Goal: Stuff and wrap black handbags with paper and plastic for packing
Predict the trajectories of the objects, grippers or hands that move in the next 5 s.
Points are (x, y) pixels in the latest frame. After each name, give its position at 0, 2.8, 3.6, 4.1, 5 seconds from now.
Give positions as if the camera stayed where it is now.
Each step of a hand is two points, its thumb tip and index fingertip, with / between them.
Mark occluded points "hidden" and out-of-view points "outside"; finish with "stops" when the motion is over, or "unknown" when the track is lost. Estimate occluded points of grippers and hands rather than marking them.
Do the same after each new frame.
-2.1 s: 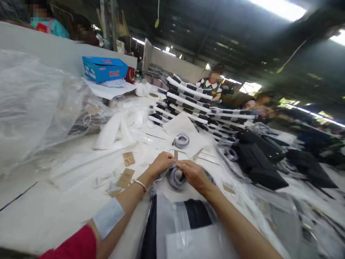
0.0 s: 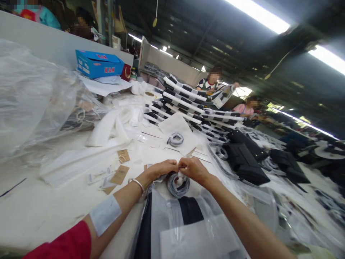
coiled strap in plastic: (178, 183) (177, 167) (176, 171) stops
left hand: (177, 172)/(178, 170) (180, 163)/(176, 166) (177, 163)/(174, 165) (176, 165)/(173, 165) (175, 162)/(171, 166)
right hand: (183, 169)/(178, 169) outside (178, 160)/(181, 157) (178, 167)/(181, 164) (177, 164)/(179, 163)

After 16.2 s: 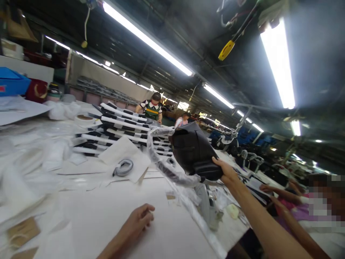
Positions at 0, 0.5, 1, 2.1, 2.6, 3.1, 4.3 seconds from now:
black handbag with gold clasp: (195, 151) (167, 249) outside (146, 251) (145, 243) (146, 241) outside
left hand: (155, 214)/(154, 212) (128, 211)/(139, 199) outside outside/(135, 253) outside/(132, 241) outside/(129, 246) outside

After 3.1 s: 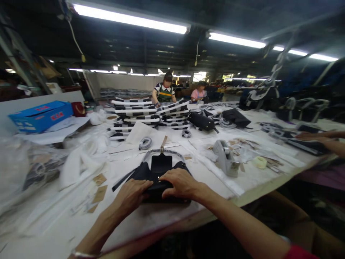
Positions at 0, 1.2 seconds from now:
black handbag with gold clasp: (161, 181) (159, 191)
left hand: (145, 196)/(152, 185) (152, 206)/(161, 195)
right hand: (161, 198)/(159, 180) (174, 202)/(162, 194)

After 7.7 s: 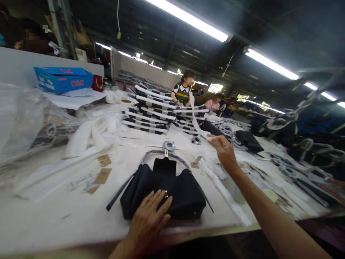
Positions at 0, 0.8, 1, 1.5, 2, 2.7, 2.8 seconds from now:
black handbag with gold clasp: (163, 193) (164, 199) (164, 200) (162, 202) (167, 202) stops
left hand: (165, 210)/(172, 197) (165, 214)/(163, 210) (164, 215)/(163, 214) (161, 217)/(164, 216) (155, 223)/(164, 214) (152, 222)/(164, 214) (151, 222)/(164, 214)

